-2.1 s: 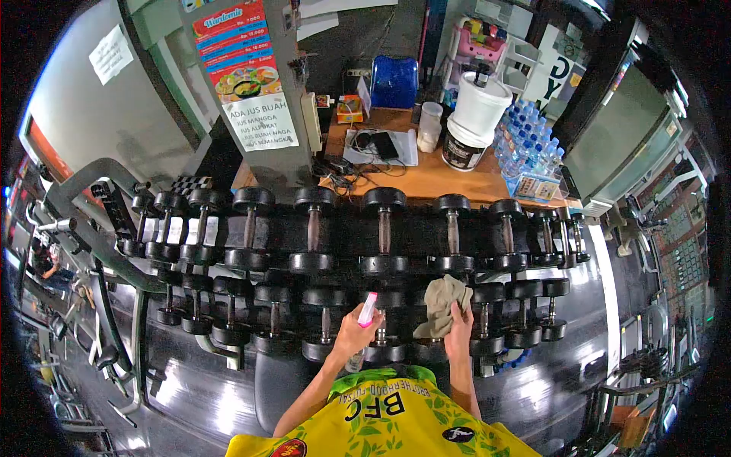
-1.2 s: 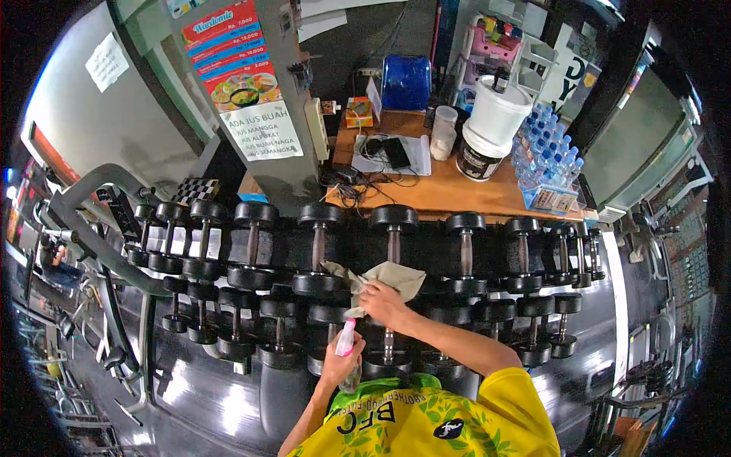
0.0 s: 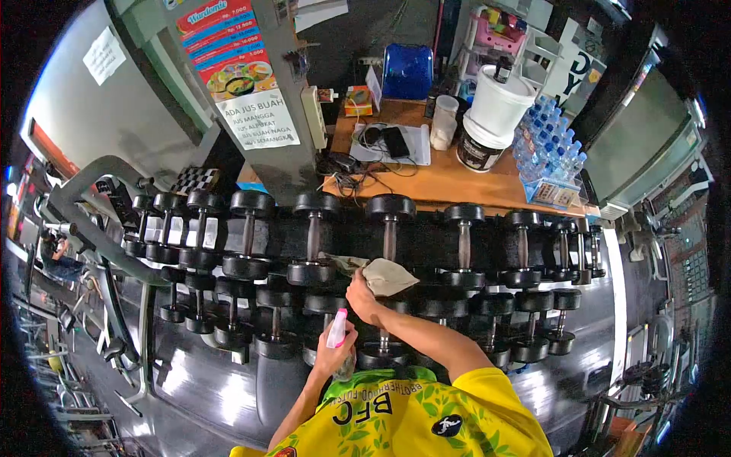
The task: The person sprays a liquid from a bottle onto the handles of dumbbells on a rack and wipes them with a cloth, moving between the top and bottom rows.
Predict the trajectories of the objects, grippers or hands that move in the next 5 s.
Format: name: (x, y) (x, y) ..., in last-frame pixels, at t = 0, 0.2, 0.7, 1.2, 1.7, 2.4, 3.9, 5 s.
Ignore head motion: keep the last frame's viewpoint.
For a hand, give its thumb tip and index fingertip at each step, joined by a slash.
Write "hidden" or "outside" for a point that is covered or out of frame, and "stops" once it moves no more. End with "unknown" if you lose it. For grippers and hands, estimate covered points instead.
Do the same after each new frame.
spray bottle with pink and white nozzle: (339, 340) (337, 345) (339, 342) (335, 343) (332, 350) (323, 360) (340, 347) (346, 349)
beige cleaning cloth: (380, 275) (384, 274) (391, 273) (399, 320) (393, 301) (348, 293) (385, 277) (384, 275)
left hand: (355, 332)/(352, 328) (355, 336)/(350, 331) (357, 335)/(353, 330) (352, 336)/(348, 332) (350, 342)/(347, 338) (337, 351)/(335, 348) (355, 338)/(351, 335) (362, 340)/(359, 337)
right hand: (359, 295)/(360, 290) (367, 302)/(362, 298) (413, 295)/(411, 278) (406, 320)/(404, 313) (409, 295)/(407, 291) (374, 284)/(370, 279) (361, 295)/(363, 293) (399, 293)/(384, 277)

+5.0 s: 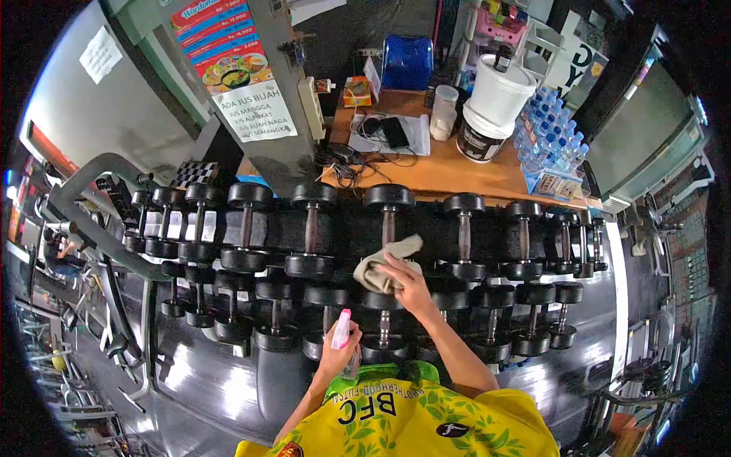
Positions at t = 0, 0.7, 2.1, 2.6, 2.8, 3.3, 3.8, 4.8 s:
spray bottle with pink and white nozzle: (344, 342) (347, 359) (368, 341) (355, 355) (355, 355) (356, 354) (345, 354) (347, 354)
beige cleaning cloth: (382, 266) (421, 315) (444, 338) (365, 290) (364, 293) (416, 301) (376, 298) (381, 289)
left hand: (360, 333)/(356, 329) (367, 355)/(362, 349) (381, 337)/(377, 338) (367, 350)/(364, 349) (367, 350)/(364, 349) (370, 351)/(367, 349) (358, 351)/(356, 349) (360, 351)/(357, 350)
right hand: (398, 285)/(382, 268) (429, 316)/(433, 307) (447, 343)/(451, 334) (360, 307)/(360, 304) (359, 314)/(359, 311) (408, 308)/(409, 302) (375, 313)/(370, 304) (423, 271)/(427, 273)

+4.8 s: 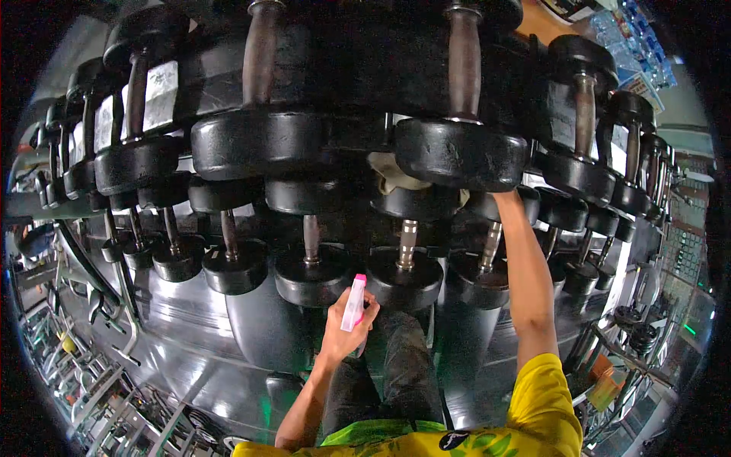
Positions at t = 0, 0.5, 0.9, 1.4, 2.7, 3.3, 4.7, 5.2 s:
spray bottle with pink and white nozzle: (354, 311) (359, 317) (374, 329) (366, 340) (344, 343) (329, 344) (366, 341) (375, 339)
beige cleaning cloth: (400, 175) (392, 162) (397, 214) (403, 258) (448, 225) (353, 208) (395, 186) (450, 222)
left hand: (376, 305)/(371, 301) (381, 312)/(375, 308) (396, 325)/(390, 319) (387, 337)/(382, 330) (366, 342)/(363, 338) (351, 341)/(348, 338) (388, 335)/(385, 330) (397, 335)/(391, 331)
right hand: (473, 151)/(477, 156) (407, 147)/(414, 149) (410, 247)/(415, 242) (433, 289)/(420, 253) (448, 225)/(450, 217) (377, 201)/(372, 191) (363, 218)/(357, 207) (465, 228)/(478, 211)

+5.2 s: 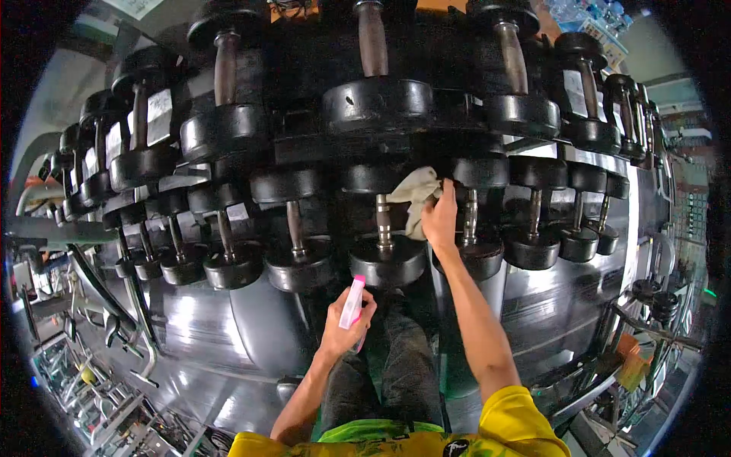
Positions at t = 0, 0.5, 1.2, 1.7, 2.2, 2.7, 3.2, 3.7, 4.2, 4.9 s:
spray bottle with pink and white nozzle: (353, 310) (352, 315) (336, 320) (331, 319) (334, 319) (332, 321) (338, 321) (332, 321) (332, 326) (364, 350)
beige cleaning cloth: (417, 194) (361, 231) (334, 232) (386, 256) (399, 219) (338, 239) (395, 234) (369, 243) (336, 240) (490, 304)
left hand: (374, 305)/(369, 302) (372, 310)/(367, 304) (354, 313)/(350, 309) (348, 312)/(345, 308) (353, 313)/(349, 310) (350, 317)/(347, 313) (358, 320)/(356, 315) (353, 320)/(349, 316) (350, 322)/(346, 318) (382, 344)/(375, 341)
right hand: (432, 197)/(442, 179) (388, 227)/(380, 216) (346, 241)/(343, 234) (413, 248)/(400, 242) (404, 239)/(401, 234) (344, 253)/(333, 246) (436, 237)/(425, 233) (385, 253)/(372, 246) (353, 249)/(346, 244) (506, 319)/(500, 294)

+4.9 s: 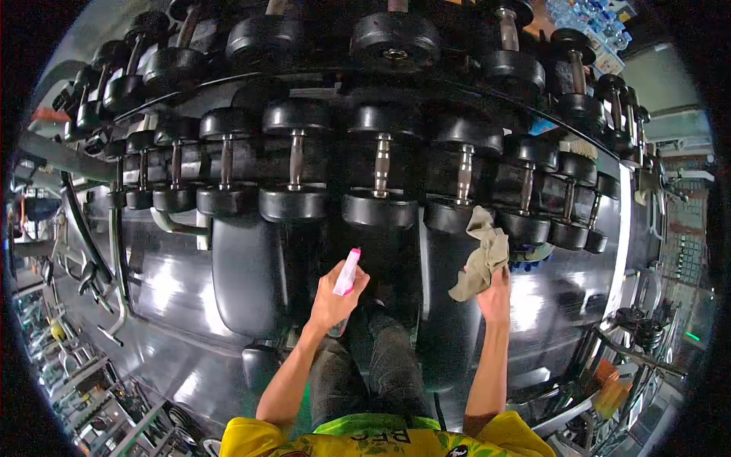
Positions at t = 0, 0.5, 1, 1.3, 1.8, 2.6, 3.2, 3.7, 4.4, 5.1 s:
spray bottle with pink and white nozzle: (345, 283) (354, 283) (329, 310) (332, 313) (329, 312) (323, 309) (323, 306) (322, 304) (313, 306) (307, 310)
beige cleaning cloth: (481, 254) (494, 258) (382, 206) (373, 202) (409, 205) (421, 205) (393, 232) (373, 251) (368, 252) (343, 223)
left hand: (365, 277)/(358, 276) (374, 279)/(365, 279) (345, 311)/(339, 307) (347, 315)/(342, 310) (347, 316)/(342, 310) (341, 312)/(338, 307) (340, 310)/(337, 304) (340, 309)/(337, 303) (333, 308)/(330, 303) (325, 312)/(321, 308)
right hand: (498, 268)/(492, 248) (504, 273)/(510, 250) (344, 223)/(339, 214) (339, 220)/(337, 213) (406, 214)/(421, 200) (423, 204)/(430, 198) (401, 216)/(397, 211) (401, 253)/(394, 241) (386, 259)/(388, 249) (348, 227)/(347, 221)

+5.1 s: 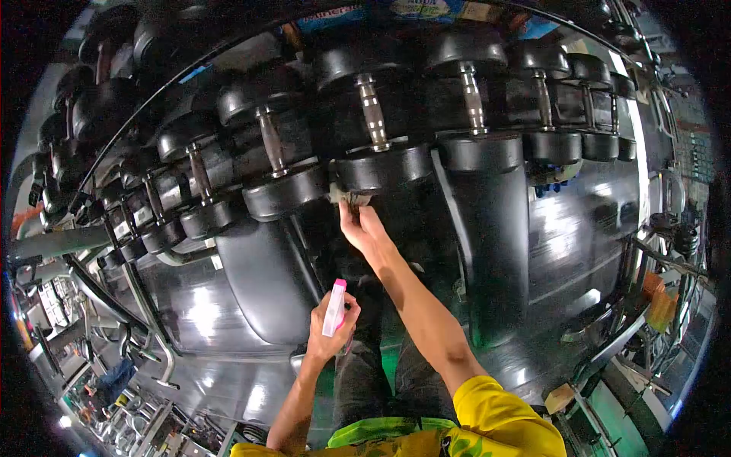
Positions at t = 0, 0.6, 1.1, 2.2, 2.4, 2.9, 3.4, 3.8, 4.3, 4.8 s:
spray bottle with pink and white nozzle: (335, 312) (373, 363) (462, 449) (616, 381) (667, 335) (629, 29) hidden hidden hidden outside
beige cleaning cloth: (348, 195) (506, 226) (599, 342) (664, 238) (670, 208) (655, 85) (631, 29) hidden hidden outside
left hand: (356, 308)/(351, 305) (401, 353)/(395, 346) (497, 431)/(493, 430) (629, 359)/(659, 312) (676, 305)/(693, 240) (636, 33)/(618, 11) unknown
right hand: (356, 197)/(353, 191) (523, 241)/(514, 216) (629, 322)/(624, 304) (683, 231)/(674, 202) (687, 203)/(680, 173) (672, 84)/(650, 56) unknown

